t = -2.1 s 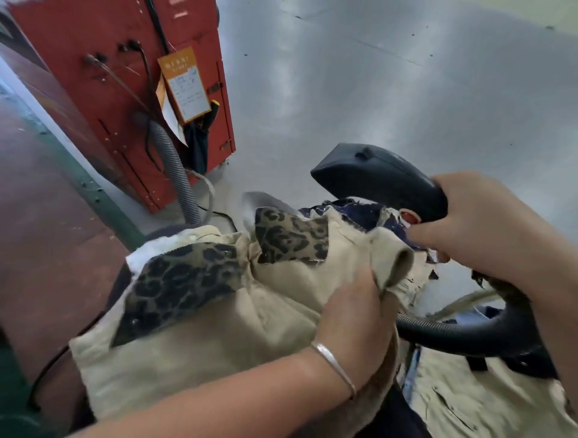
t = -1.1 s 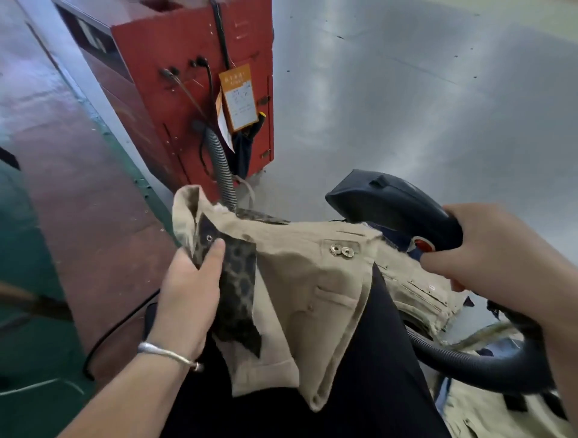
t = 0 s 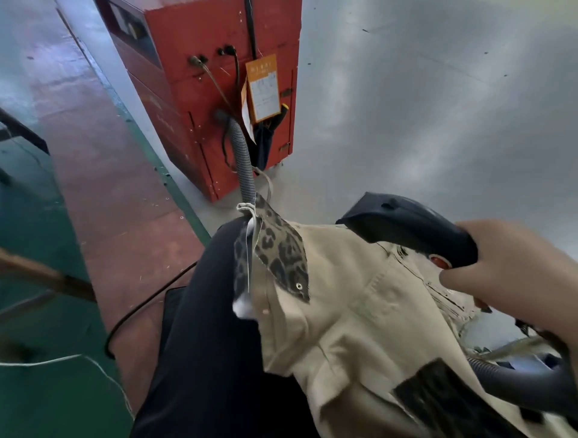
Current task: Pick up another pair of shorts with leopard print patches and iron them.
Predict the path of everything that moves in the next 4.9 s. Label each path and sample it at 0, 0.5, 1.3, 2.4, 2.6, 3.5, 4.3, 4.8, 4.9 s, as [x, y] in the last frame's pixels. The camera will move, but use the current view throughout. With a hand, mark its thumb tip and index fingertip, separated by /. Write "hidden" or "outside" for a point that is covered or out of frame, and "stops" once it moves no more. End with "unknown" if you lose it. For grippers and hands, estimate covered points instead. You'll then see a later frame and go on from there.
beige shorts with leopard print patches: [374, 309] [368, 306] [383, 317] [383, 298] [382, 296] [375, 293] [379, 296] [380, 288] [382, 290]
black handheld iron-like tool with hose: [414, 228] [433, 236] [462, 262] [455, 233] [447, 264] [412, 237] [375, 259] [342, 181] [360, 179]
right hand: [440, 273]/[446, 266] [454, 287]/[463, 275] [499, 333]/[466, 284] [494, 284]/[495, 272] [483, 309]/[486, 296] [453, 272]/[447, 262] [411, 279]/[412, 266] [360, 206]/[367, 195] [382, 212]/[395, 201]

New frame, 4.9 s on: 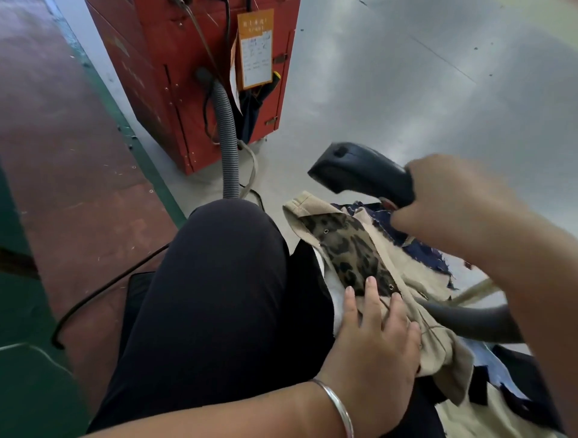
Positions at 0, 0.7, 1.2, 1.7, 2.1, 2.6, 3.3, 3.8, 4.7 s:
beige shorts with leopard print patches: [375, 294] [380, 296] [382, 299] [381, 297] [384, 300] [386, 299] [394, 304] [379, 300] [389, 307]
black handheld iron-like tool with hose: [370, 174] [366, 160] [477, 260] [382, 205] [511, 274] [432, 259] [454, 277] [491, 288] [545, 290]
left hand: [392, 344]/[392, 316] [412, 352]/[418, 314] [397, 359]/[369, 314] [397, 349]/[370, 312] [383, 350]/[367, 305] [385, 346]/[363, 306] [395, 354]/[367, 319] [358, 263]/[374, 218] [360, 248]/[333, 255]
right hand: [390, 214]/[408, 204] [377, 194]/[393, 191] [500, 324]/[512, 312] [403, 235]/[400, 233] [521, 339]/[515, 314] [444, 303]/[450, 297] [460, 317]/[471, 316] [491, 338]/[506, 337] [549, 360]/[536, 325]

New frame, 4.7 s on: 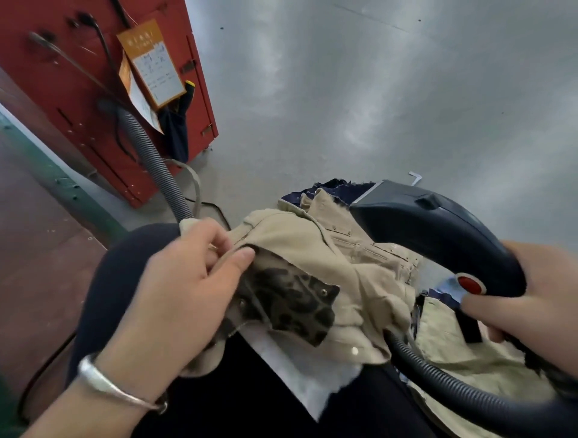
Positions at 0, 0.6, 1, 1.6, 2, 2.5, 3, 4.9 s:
beige shorts with leopard print patches: [298, 294] [275, 253] [289, 279] [286, 271] [283, 275] [283, 282] [313, 303] [196, 267]
black handheld iron-like tool with hose: [443, 230] [444, 240] [445, 235] [411, 291] [383, 213] [372, 245] [438, 206] [503, 162]
left hand: [254, 244]/[231, 258] [228, 228]/[209, 245] [321, 253]/[305, 271] [292, 306]/[306, 282] [292, 319]/[309, 290] [284, 346]/[308, 316] [273, 328]/[318, 283] [296, 221]/[309, 208]
right hand: [454, 300]/[446, 267] [479, 314]/[452, 275] [474, 311]/[456, 274] [425, 351]/[411, 318] [403, 258]/[407, 250] [400, 283]/[403, 276] [454, 265]/[468, 262] [513, 251]/[529, 251]

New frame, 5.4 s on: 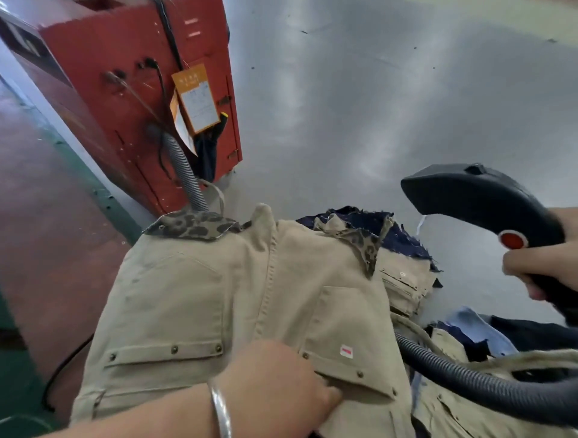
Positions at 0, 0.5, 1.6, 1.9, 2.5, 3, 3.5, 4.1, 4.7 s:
beige shorts with leopard print patches: [230, 291] [239, 323] [230, 326] [233, 319] [230, 325] [227, 320] [232, 324] [239, 314] [239, 313]
black handheld iron-like tool with hose: [480, 221] [456, 252] [345, 228] [433, 264] [361, 211] [382, 290] [402, 214] [369, 250] [377, 279]

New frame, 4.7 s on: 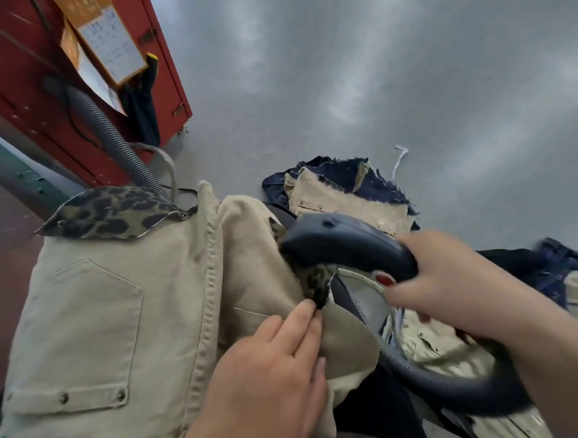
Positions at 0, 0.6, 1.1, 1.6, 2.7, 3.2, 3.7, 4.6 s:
beige shorts with leopard print patches: [190, 312] [188, 310] [187, 317] [187, 320] [188, 323] hidden hidden [240, 333]
black handheld iron-like tool with hose: [352, 245] [351, 255] [368, 160] [361, 254] [333, 157] hidden hidden [410, 237]
left hand: [324, 360]/[318, 322] [324, 360]/[319, 324] [321, 363]/[316, 324] [319, 362]/[312, 322] [317, 379]/[311, 331] unknown
right hand: [379, 287]/[380, 280] [385, 290]/[395, 284] [401, 223]/[403, 210] [385, 294]/[398, 295] [359, 205]/[359, 193] unknown

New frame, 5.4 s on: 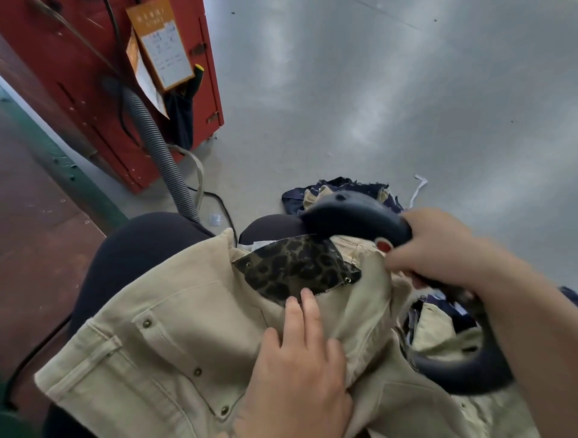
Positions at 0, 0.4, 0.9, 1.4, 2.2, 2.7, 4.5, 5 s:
beige shorts with leopard print patches: [257, 348] [254, 342] [255, 341] [250, 337] [257, 336] [262, 333] [280, 336] [272, 335]
black handheld iron-like tool with hose: [359, 219] [426, 257] [360, 188] [363, 236] [379, 267] [382, 216] hidden [330, 198]
left hand: [324, 395]/[305, 386] [325, 390]/[308, 380] [323, 383]/[306, 377] [314, 366]/[305, 358] [334, 376]/[304, 346] [328, 362]/[309, 344] [332, 362]/[327, 337] [319, 338]/[319, 348]
right hand: [389, 258]/[393, 254] [477, 326]/[441, 296] [395, 235]/[391, 225] [388, 276]/[395, 271] [399, 314]/[417, 312] [406, 276]/[388, 243] unknown

